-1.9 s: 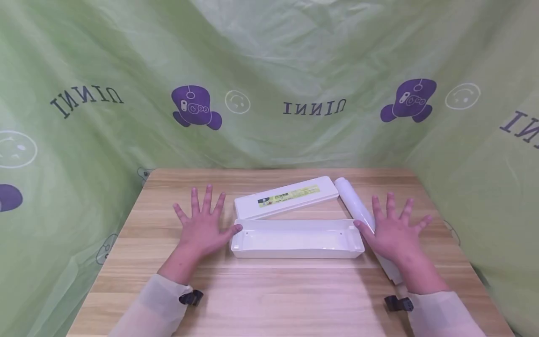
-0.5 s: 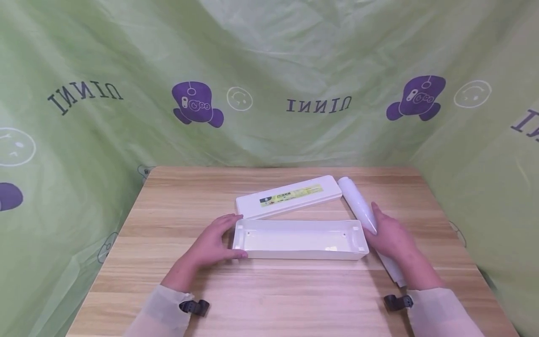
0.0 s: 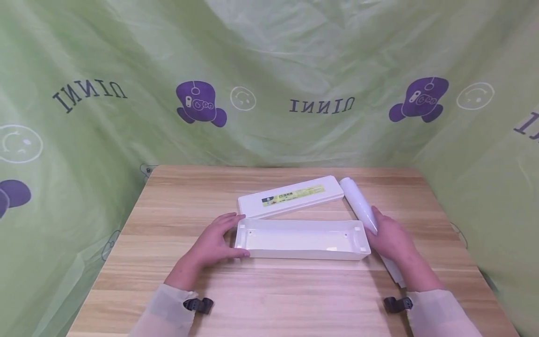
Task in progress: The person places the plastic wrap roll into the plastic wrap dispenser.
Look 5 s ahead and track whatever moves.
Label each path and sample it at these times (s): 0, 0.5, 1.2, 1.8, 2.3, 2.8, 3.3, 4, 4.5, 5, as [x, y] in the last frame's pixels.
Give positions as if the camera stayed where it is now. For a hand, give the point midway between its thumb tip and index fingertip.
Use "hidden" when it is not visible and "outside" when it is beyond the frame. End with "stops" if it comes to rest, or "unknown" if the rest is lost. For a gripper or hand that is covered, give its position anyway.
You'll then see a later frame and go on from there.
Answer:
plastic wrap roll: [371, 228] [372, 227] [374, 225] [374, 220] [374, 217] [373, 215] [372, 213] [371, 213] [369, 213] [365, 214]
right hand: [371, 218] [373, 216] [374, 213] [373, 210] [373, 209] [371, 207] [367, 207] [363, 209] [359, 209] [356, 210]

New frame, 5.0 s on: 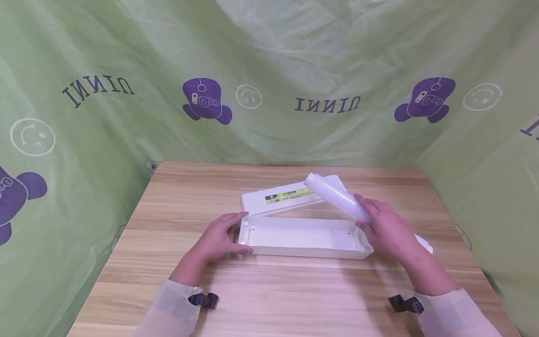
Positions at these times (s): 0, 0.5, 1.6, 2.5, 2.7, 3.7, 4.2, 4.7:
plastic wrap roll: [368, 213] [363, 214] [352, 217] [339, 217] [336, 218] [323, 221] [317, 223] [314, 225]
right hand: [359, 209] [352, 212] [342, 215] [330, 217] [327, 217] [315, 223] [310, 224] [306, 227]

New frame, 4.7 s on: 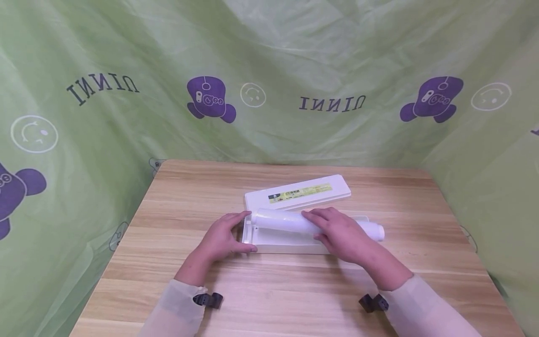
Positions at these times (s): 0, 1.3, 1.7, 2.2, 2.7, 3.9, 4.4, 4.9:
plastic wrap roll: [318, 225] [309, 228] [309, 228] [308, 229] stops
right hand: [309, 227] [302, 231] [302, 231] [302, 233] [302, 234] [309, 230] [315, 231] [323, 232]

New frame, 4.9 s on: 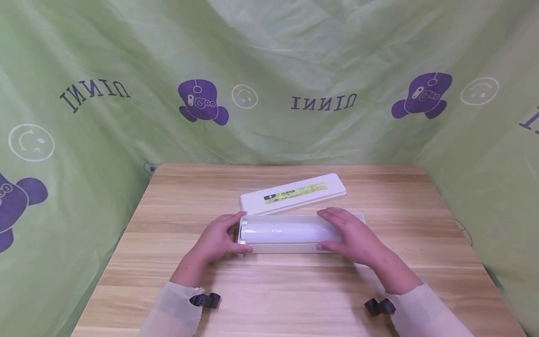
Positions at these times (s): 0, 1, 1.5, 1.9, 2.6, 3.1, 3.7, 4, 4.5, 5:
left hand: [248, 231] [249, 232] [249, 232] [249, 232] [248, 232] [248, 232] [248, 224] [247, 215] [247, 206] [246, 200]
right hand: [319, 231] [335, 232] [348, 230] [354, 230] stops

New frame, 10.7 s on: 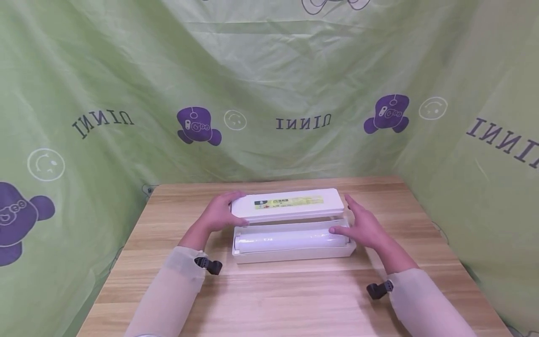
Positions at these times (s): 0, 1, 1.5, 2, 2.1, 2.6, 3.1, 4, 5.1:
white dispenser lid with yellow label: [287, 203] [291, 212] [292, 215] [292, 221] [292, 222] [292, 226] [294, 229] [294, 230] [291, 226]
left hand: [246, 209] [249, 216] [248, 221] [248, 226] [247, 227] [247, 233] [248, 236] [246, 240] [245, 234]
right hand: [340, 212] [332, 212] [332, 216] [334, 221] [333, 222] [335, 226] stops

